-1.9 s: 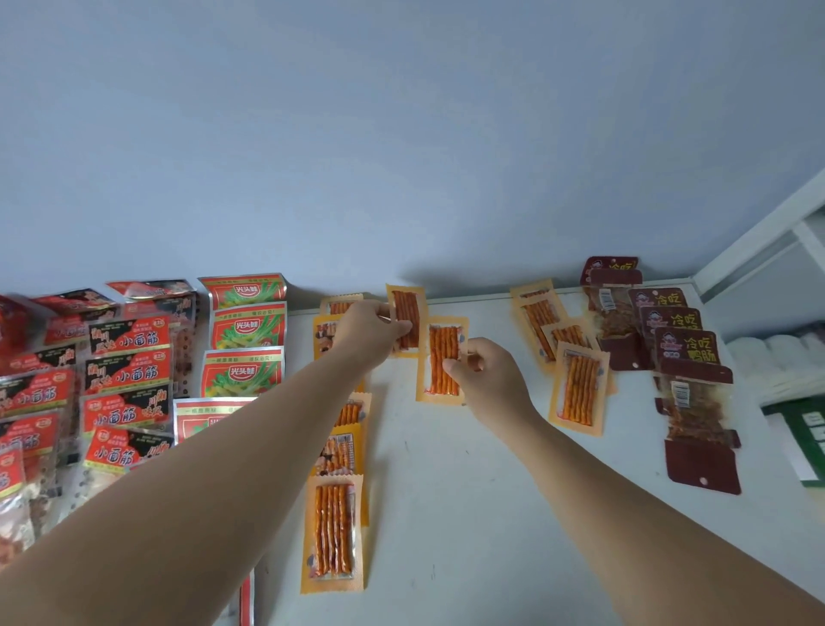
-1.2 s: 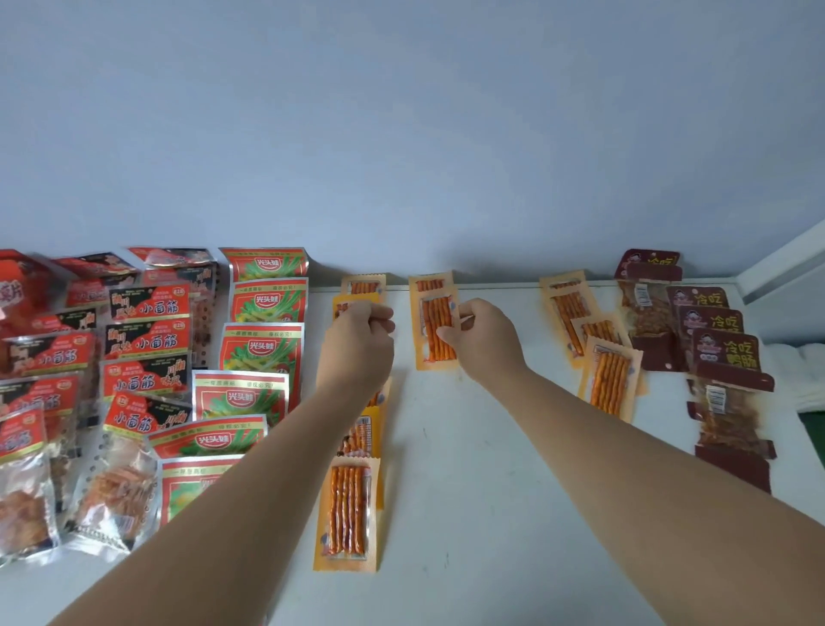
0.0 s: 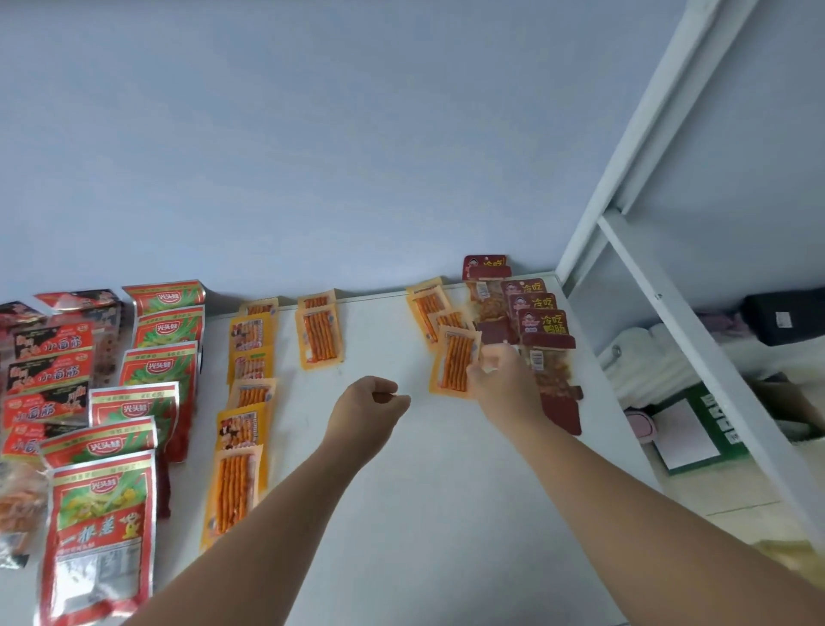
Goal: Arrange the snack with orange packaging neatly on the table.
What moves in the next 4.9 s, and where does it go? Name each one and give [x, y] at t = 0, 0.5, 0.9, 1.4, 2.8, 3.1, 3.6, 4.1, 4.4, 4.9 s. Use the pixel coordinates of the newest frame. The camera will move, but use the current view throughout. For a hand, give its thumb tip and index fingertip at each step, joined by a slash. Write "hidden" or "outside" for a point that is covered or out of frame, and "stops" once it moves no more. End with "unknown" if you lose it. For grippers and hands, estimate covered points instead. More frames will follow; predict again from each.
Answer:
orange snack stick packet: [456, 361] [457, 361] [452, 365] [421, 349] [327, 382] [321, 384] [322, 376] stops
orange snack stick packet: hidden hidden hidden [359, 364] [322, 340] stops
left hand: [402, 395]/[393, 388] [460, 374]/[422, 351] [448, 377]/[438, 364] [356, 368]/[358, 374] [264, 381]/[266, 384] [272, 393]/[274, 398] [328, 389]/[328, 391] [392, 363]/[389, 367] [417, 334]/[400, 329] [436, 319]/[427, 321]
right hand: [476, 363]/[479, 358] [483, 328]/[479, 346] [471, 328]/[453, 343] [425, 344]/[423, 348] [324, 375]/[341, 378] [326, 368]/[347, 372] [407, 378]/[416, 375] [464, 329]/[459, 328] [461, 314]/[466, 301] [450, 308]/[446, 313]

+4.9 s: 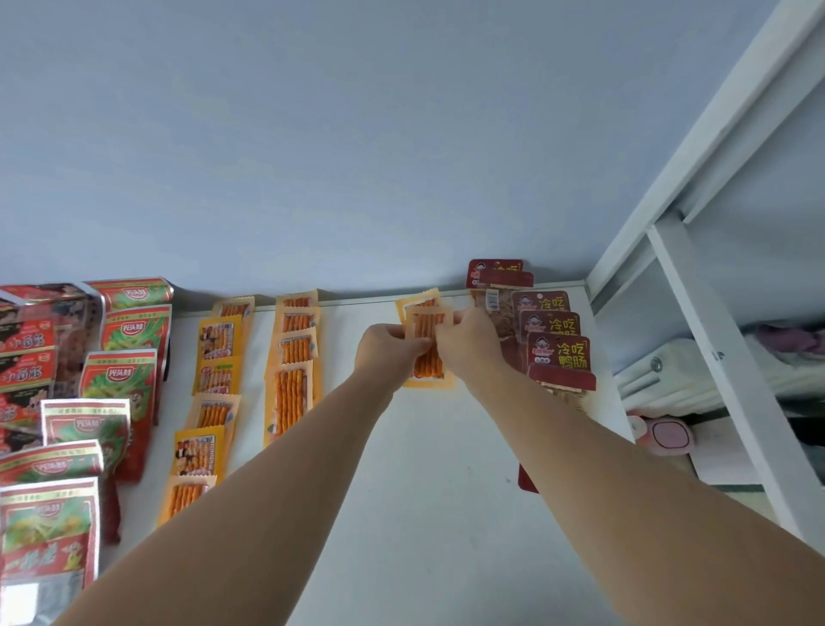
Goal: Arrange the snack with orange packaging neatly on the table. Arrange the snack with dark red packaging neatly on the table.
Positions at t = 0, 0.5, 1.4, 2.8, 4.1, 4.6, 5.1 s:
orange snack stick packet: [429, 346] [383, 367] [282, 460] [281, 434] stops
orange snack stick packet: [419, 305] [409, 349] [324, 492] [275, 515] stops
dark red duck snack packet: [563, 398] [563, 398] [563, 398] [563, 398] [562, 424] [548, 452] [377, 351]
dark red duck snack packet: [558, 355] [558, 355] [558, 355] [558, 355] [558, 355] [553, 391] [454, 381]
left hand: [427, 337]/[418, 337] [373, 350]/[373, 358] [278, 446]/[271, 450] [255, 454]/[262, 463] [539, 448]/[523, 418] [541, 436]/[517, 431] [358, 357]/[354, 357]
right hand: [445, 324]/[442, 328] [402, 339]/[406, 347] [331, 480]/[327, 488] [362, 492]/[373, 494] [582, 383]/[586, 391] [562, 369]/[563, 385] [465, 365]/[461, 363]

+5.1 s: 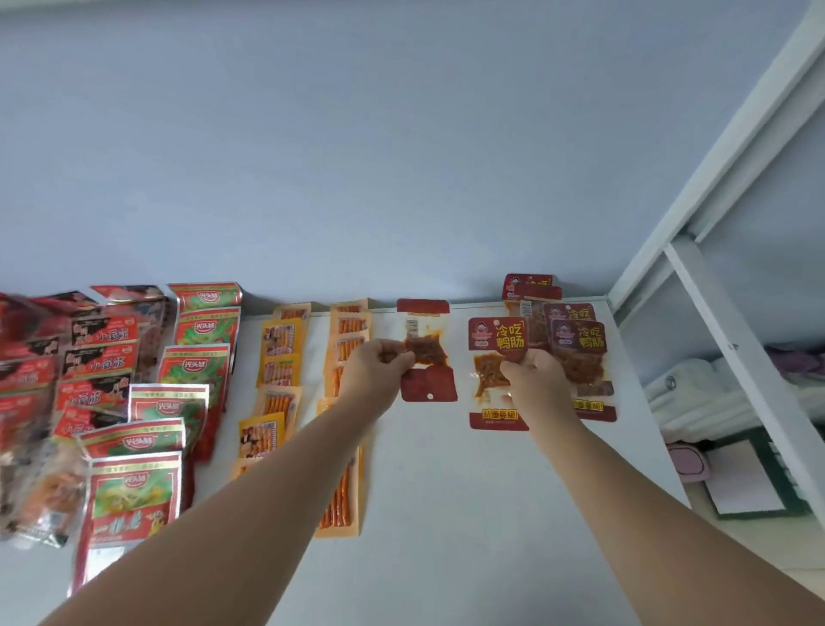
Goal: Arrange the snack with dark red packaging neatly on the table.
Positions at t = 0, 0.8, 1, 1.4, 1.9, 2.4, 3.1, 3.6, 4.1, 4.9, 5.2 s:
dark red duck snack packet: [425, 350] [423, 304] stops
dark red duck snack packet: [499, 373] [436, 361] [427, 357] [425, 358] [418, 336] stops
dark red duck snack packet: [581, 367] [581, 367] [581, 367] [581, 367] [581, 367] [586, 363] [571, 359] [487, 404] [453, 459] [423, 451] [426, 452]
dark red duck snack packet: [570, 314] [570, 314] [570, 314] [570, 314] [570, 314] [570, 314] [537, 329] [438, 380] [428, 404] [424, 365] [424, 365]
left hand: [411, 353]/[408, 352] [403, 331]/[398, 350] [380, 328]/[391, 342] [398, 351]/[398, 346] [436, 348]/[433, 338] [562, 370]/[558, 372] [553, 365]/[536, 346] [429, 375]/[433, 382] [418, 406]/[415, 411] [396, 394]/[394, 385] [406, 391]/[408, 385]
right hand: [507, 362]/[503, 359] [445, 349]/[454, 349] [434, 344]/[444, 348] [435, 345]/[455, 339] [489, 351]/[497, 342] [589, 363]/[618, 361] [567, 342]/[583, 339] [483, 380]/[495, 374] [470, 432]/[480, 426] [431, 431]/[455, 425] [438, 423]/[466, 416]

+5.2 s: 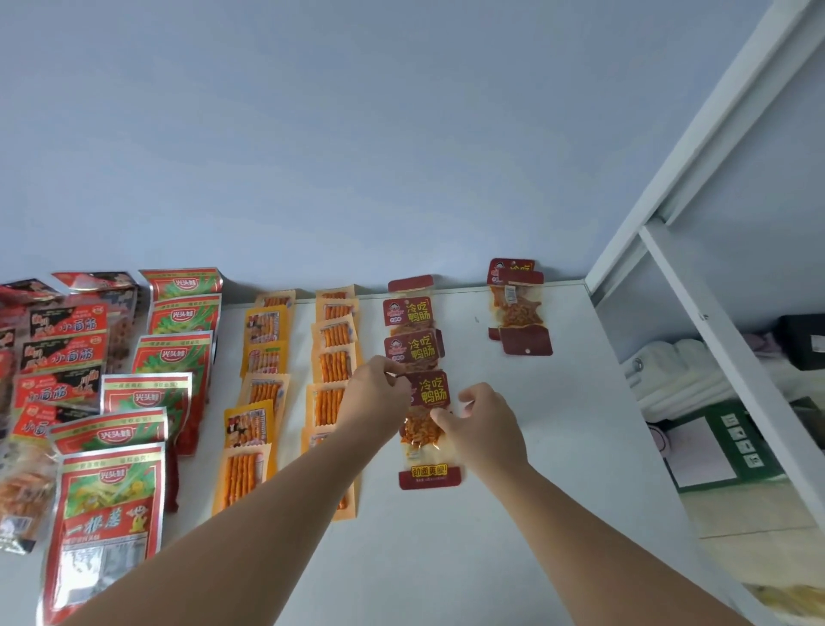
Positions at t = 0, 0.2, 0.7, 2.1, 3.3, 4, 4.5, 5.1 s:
dark red duck snack packet: [424, 428] [418, 401] stops
dark red duck snack packet: [518, 310] [518, 310] [518, 310] [481, 350] [474, 534] [436, 506] [429, 491] [428, 477]
dark red duck snack packet: [512, 266] [512, 266] [512, 266] [426, 348] [426, 490] [422, 405] stops
left hand: [399, 374]/[400, 368] [433, 349]/[436, 344] [498, 302]/[477, 291] [424, 328]/[428, 336] [418, 488]/[421, 487] [390, 458]/[399, 462] [404, 452]/[398, 431] [387, 454]/[385, 430]
right hand: [433, 403]/[459, 396] [492, 364]/[501, 362] [545, 309]/[551, 307] [504, 324]/[504, 348] [478, 524]/[485, 515] [433, 489]/[451, 484] [433, 469]/[458, 453] [440, 465]/[469, 446]

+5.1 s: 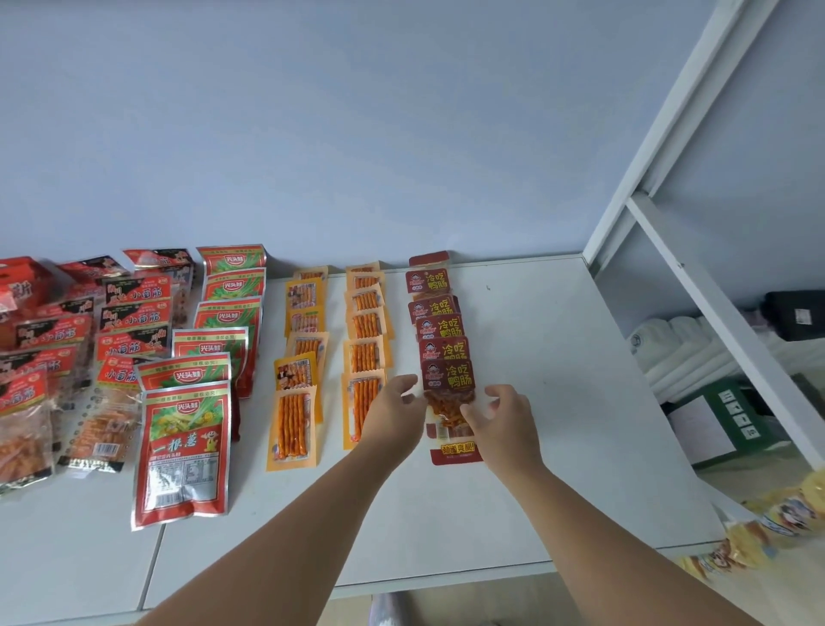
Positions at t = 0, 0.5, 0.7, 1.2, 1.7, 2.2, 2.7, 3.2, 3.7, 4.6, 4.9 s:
red and green snack bag: [184, 373] [184, 373] [184, 373] [184, 373] [184, 373] [184, 373] [184, 373] [184, 373] [184, 373] [184, 373] [202, 375]
left hand: [416, 389]/[413, 373] [407, 418]/[403, 404] [398, 437]/[392, 421] [308, 440]/[306, 422] [160, 435]/[132, 407] [198, 427]/[178, 394] [137, 381]/[137, 381] [110, 395]/[98, 367] [96, 372]/[98, 367] [76, 341]/[84, 327] [107, 379]/[108, 373]
right hand: [462, 398]/[486, 386] [464, 411]/[474, 399] [446, 420]/[455, 411] [345, 423]/[362, 410] [206, 434]/[241, 414] [201, 403]/[218, 385] [207, 374]/[241, 351] [80, 411]/[105, 397] [71, 376]/[103, 353] [85, 347]/[117, 317] [186, 381]/[192, 365]

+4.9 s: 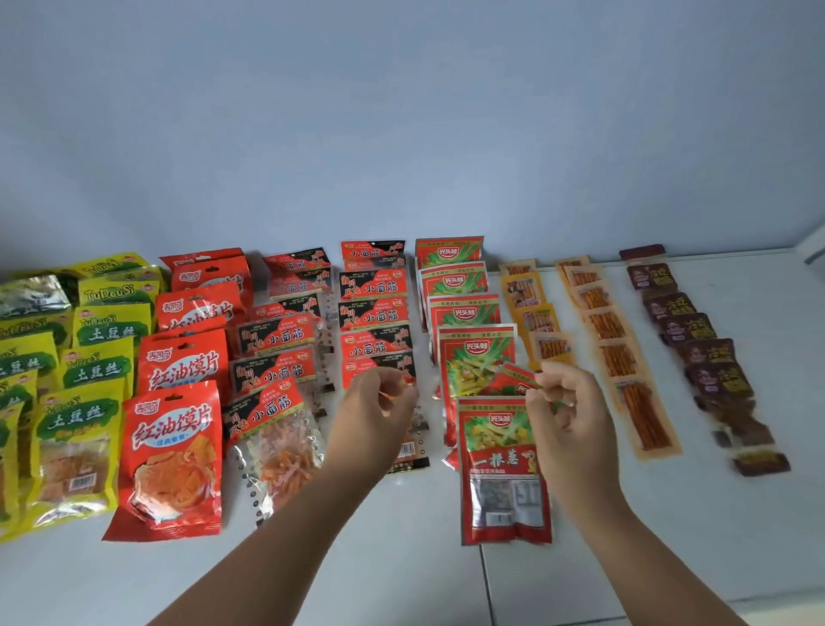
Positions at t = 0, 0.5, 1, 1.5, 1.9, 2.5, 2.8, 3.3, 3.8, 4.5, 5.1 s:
red and green snack bag: [504, 470] [510, 476] [516, 492] [500, 461] stops
red and green snack bag: [516, 385] [518, 392] [492, 395] [488, 374] stops
clear gluten snack bag with red and black top: [277, 449] [277, 449] [277, 449] [277, 449] [277, 449] [277, 449] [289, 443] [296, 449] [300, 448] [306, 445] [298, 445]
left hand: [411, 389]/[403, 381] [480, 434]/[471, 427] [498, 432]/[466, 423] [473, 405]/[457, 405] [444, 407]/[430, 396] [323, 456]/[307, 435] [262, 462]/[241, 435] [261, 452]/[246, 415] [271, 416]/[256, 386] [277, 360]/[268, 348] [198, 410]/[199, 392]
right hand: [534, 394]/[539, 376] [568, 403]/[560, 410] [532, 384]/[528, 386] [520, 398]/[522, 396] [529, 377]/[534, 371] [398, 439]/[392, 418] [301, 459]/[316, 421] [278, 442]/[308, 402] [277, 436]/[309, 394] [286, 427]/[320, 384] [277, 426]/[291, 380]

